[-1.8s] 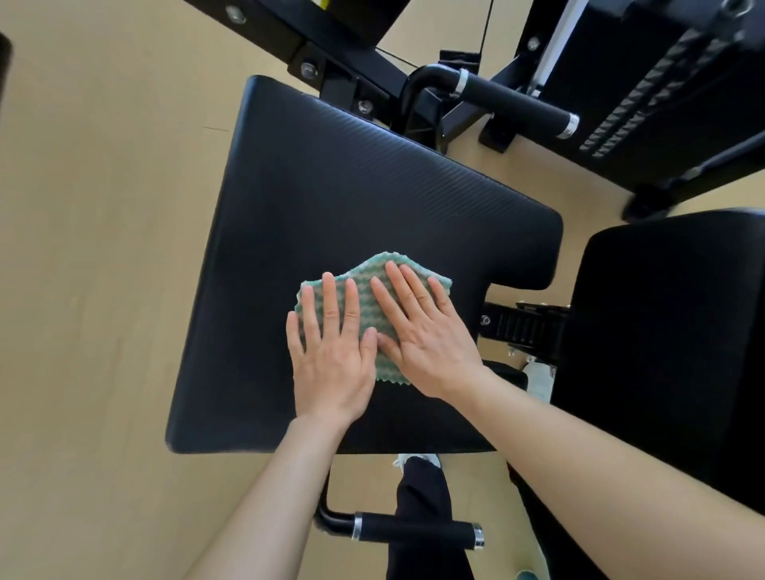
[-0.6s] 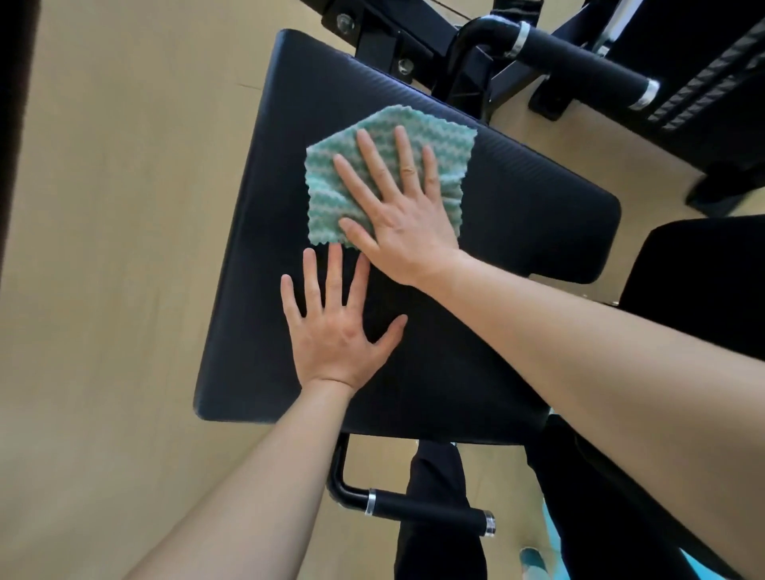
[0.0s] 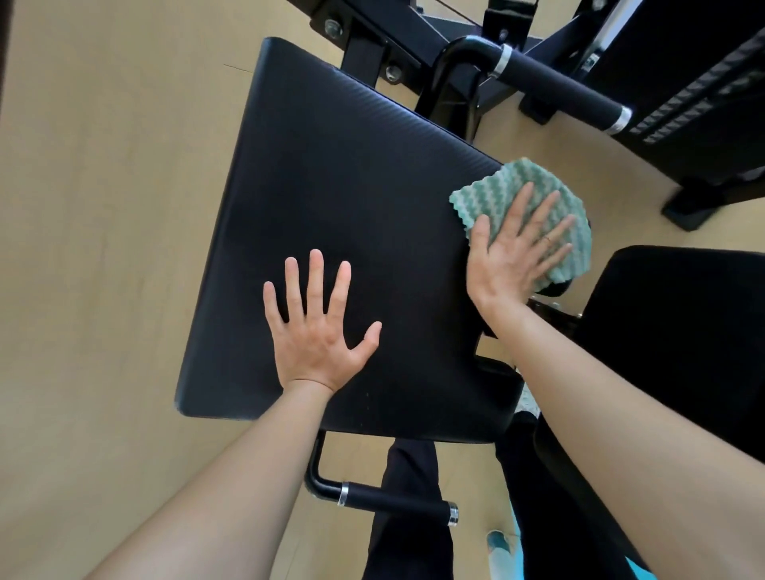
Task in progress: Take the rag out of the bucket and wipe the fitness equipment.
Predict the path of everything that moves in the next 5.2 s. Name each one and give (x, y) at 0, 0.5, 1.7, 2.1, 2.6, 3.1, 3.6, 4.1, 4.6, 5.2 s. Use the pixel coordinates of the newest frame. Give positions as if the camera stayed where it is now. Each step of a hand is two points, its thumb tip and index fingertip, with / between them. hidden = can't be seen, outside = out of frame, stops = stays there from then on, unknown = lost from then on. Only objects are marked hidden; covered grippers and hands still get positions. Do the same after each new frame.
green striped rag: (526, 221) (445, 228) (270, 177) (309, 100) (446, 168) (460, 256) (418, 328) (419, 344) (498, 398) (387, 396)
left hand: (370, 319)/(336, 263) (368, 320)/(334, 264) (368, 325)/(335, 265) (369, 320)/(336, 264) (366, 320)/(336, 264) (357, 318)/(335, 264) (350, 313)/(334, 264) (352, 316)/(333, 266) (359, 316)/(334, 266) (347, 312)/(339, 269)
right hand: (482, 218)/(531, 189) (413, 263)/(425, 211) (261, 241)/(218, 198) (288, 151)/(279, 87) (417, 214)/(440, 160) (439, 302)/(446, 248) (395, 385)/(396, 339) (367, 393)/(379, 343) (450, 415)/(502, 381) (382, 455)/(367, 400)

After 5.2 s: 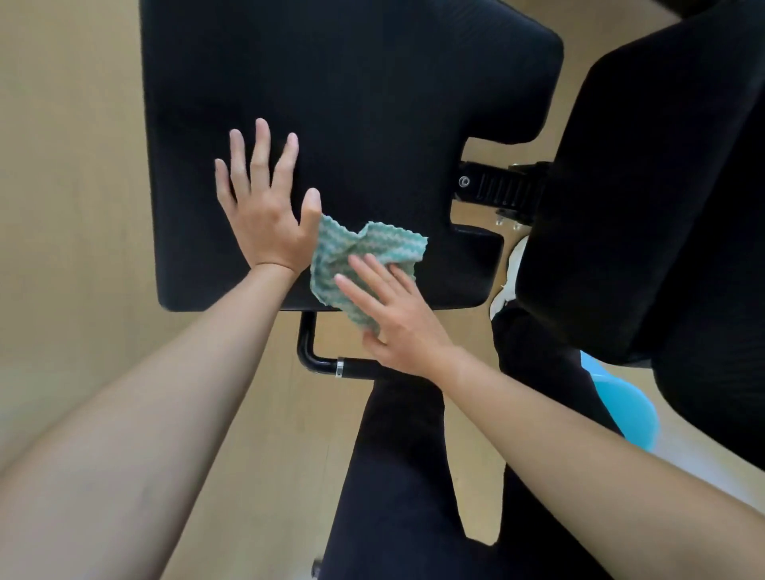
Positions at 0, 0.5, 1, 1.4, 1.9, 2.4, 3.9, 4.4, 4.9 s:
green striped rag: (363, 268) (361, 266) (264, 248) (278, 271) (198, 214) (204, 259) (184, 237) (317, 282) (358, 291)
left hand: (306, 182)/(288, 134) (391, 297)/(392, 255) (320, 254)/(273, 216) (327, 290)/(287, 248) (199, 174)/(142, 172) (193, 236)/(150, 252) (186, 216)/(145, 227) (337, 276)/(312, 303) (331, 319)/(328, 306)
right hand: (368, 324)/(343, 272) (434, 290)/(448, 246) (399, 286)/(447, 243) (393, 287)/(439, 242) (342, 295)/(359, 233) (342, 297)/(356, 232) (356, 263)/(381, 197) (407, 292)/(437, 238) (377, 300)/(364, 317)

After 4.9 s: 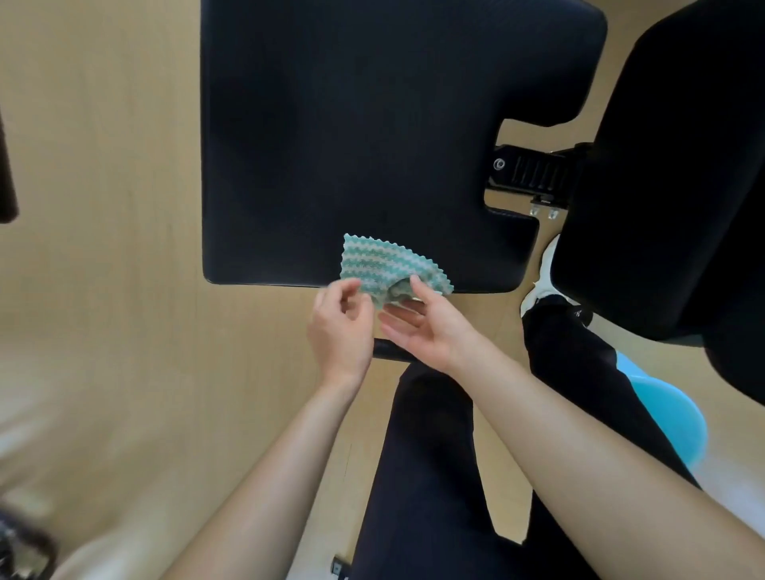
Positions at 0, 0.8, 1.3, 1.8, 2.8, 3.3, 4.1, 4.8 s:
green striped rag: (390, 270) (490, 271) (483, 265) (432, 189) outside (564, 22) (486, 162) (480, 308)
left hand: (363, 295)/(361, 282) (455, 287)/(474, 267) (401, 259)/(381, 204) (374, 245)/(365, 196) (436, 167)/(397, 49) (439, 168)/(396, 53) (439, 167)/(397, 71) (453, 299)/(461, 288)
right hand: (408, 280)/(395, 297) (487, 265)/(515, 265) (468, 260)/(516, 232) (389, 234)/(386, 177) outside (517, 32)/(608, 33) (468, 174)/(491, 178) (481, 330)/(489, 319)

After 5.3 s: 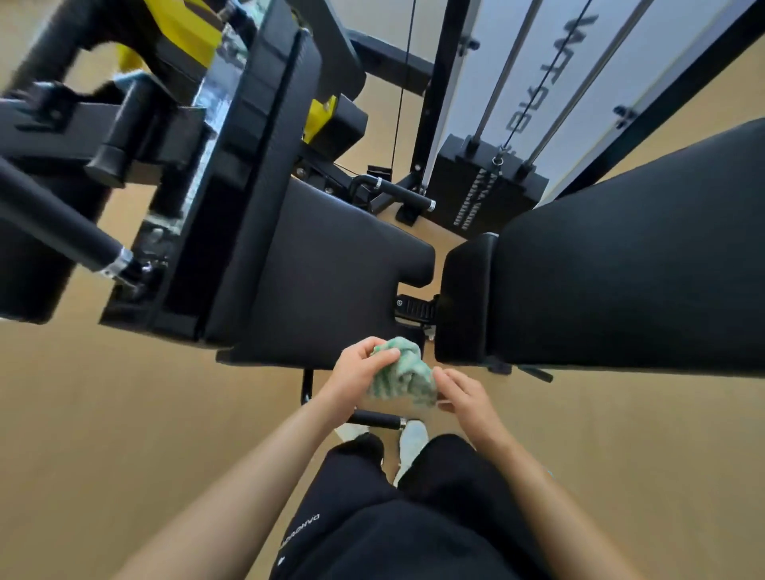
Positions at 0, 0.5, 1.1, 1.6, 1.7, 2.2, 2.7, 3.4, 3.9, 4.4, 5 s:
green striped rag: (402, 371) (349, 436) (67, 537) outside outside outside outside outside (24, 164) (24, 163) outside
left hand: (401, 353)/(399, 360) (331, 434)/(344, 420) (47, 521)/(43, 518) outside outside outside outside outside/(11, 177) (28, 143)/(64, 131) (10, 195)/(58, 194) outside/(44, 199)
right hand: (429, 373)/(426, 392) (366, 420)/(337, 381) (88, 499)/(86, 494) outside outside outside outside outside/(36, 208) outside/(45, 238) outside/(5, 275) outside

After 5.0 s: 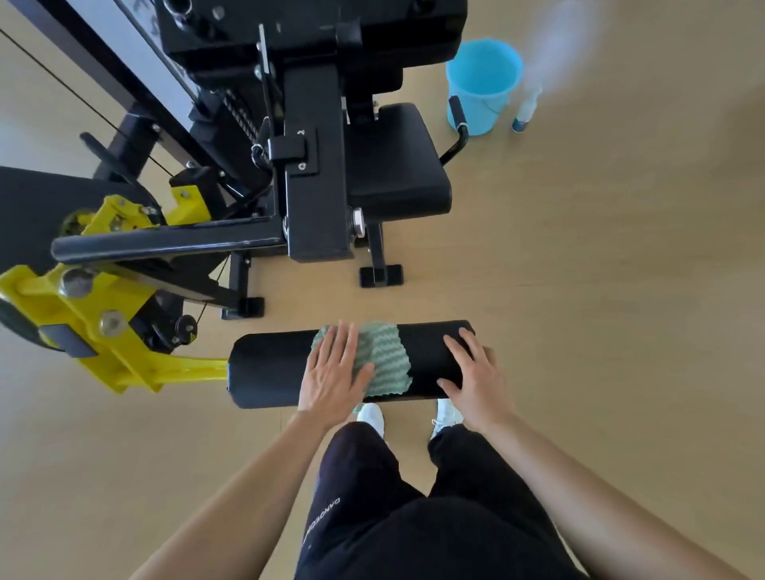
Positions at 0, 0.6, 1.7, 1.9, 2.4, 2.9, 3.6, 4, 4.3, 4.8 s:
green striped rag: (366, 361) (405, 363) (283, 366) (300, 369) (426, 364) (309, 360) (389, 358) (417, 357) (335, 362) (294, 374)
left hand: (368, 363)/(350, 327) (405, 393)/(413, 352) (224, 379)/(236, 355) (223, 379)/(235, 355) (228, 370)/(234, 353) (226, 374)/(236, 359) (220, 377)/(223, 379) (236, 360)/(235, 342) (235, 374)/(233, 357) (218, 389)/(226, 393)
right hand: (442, 383)/(449, 340) (446, 389)/(455, 353) (243, 387)/(225, 363) (279, 370)/(282, 344) (407, 354)/(433, 332) (260, 369)/(266, 344) (373, 348)/(397, 328) (391, 342)/(407, 322) (291, 367)/(290, 339) (274, 397)/(274, 364)

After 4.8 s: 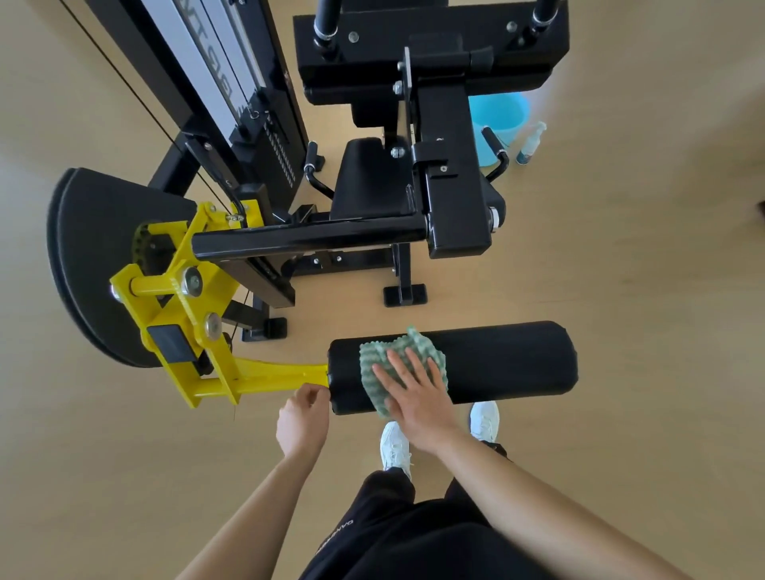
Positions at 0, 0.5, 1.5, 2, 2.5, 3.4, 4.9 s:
green striped rag: (403, 372) (524, 354) (386, 372) (517, 351) (485, 354) (512, 347) (509, 354)
left hand: (321, 391)/(328, 395) (352, 352)/(334, 339) (327, 414)/(327, 399) (345, 361)/(331, 339) (348, 361)/(335, 339) (333, 382)/(334, 358) (335, 368)/(326, 343)
right hand: (388, 395)/(378, 363) (516, 349)/(534, 329) (371, 404)/(344, 370) (501, 344)/(523, 325) (441, 352)/(448, 326) (501, 343)/(514, 323) (498, 346)/(516, 324)

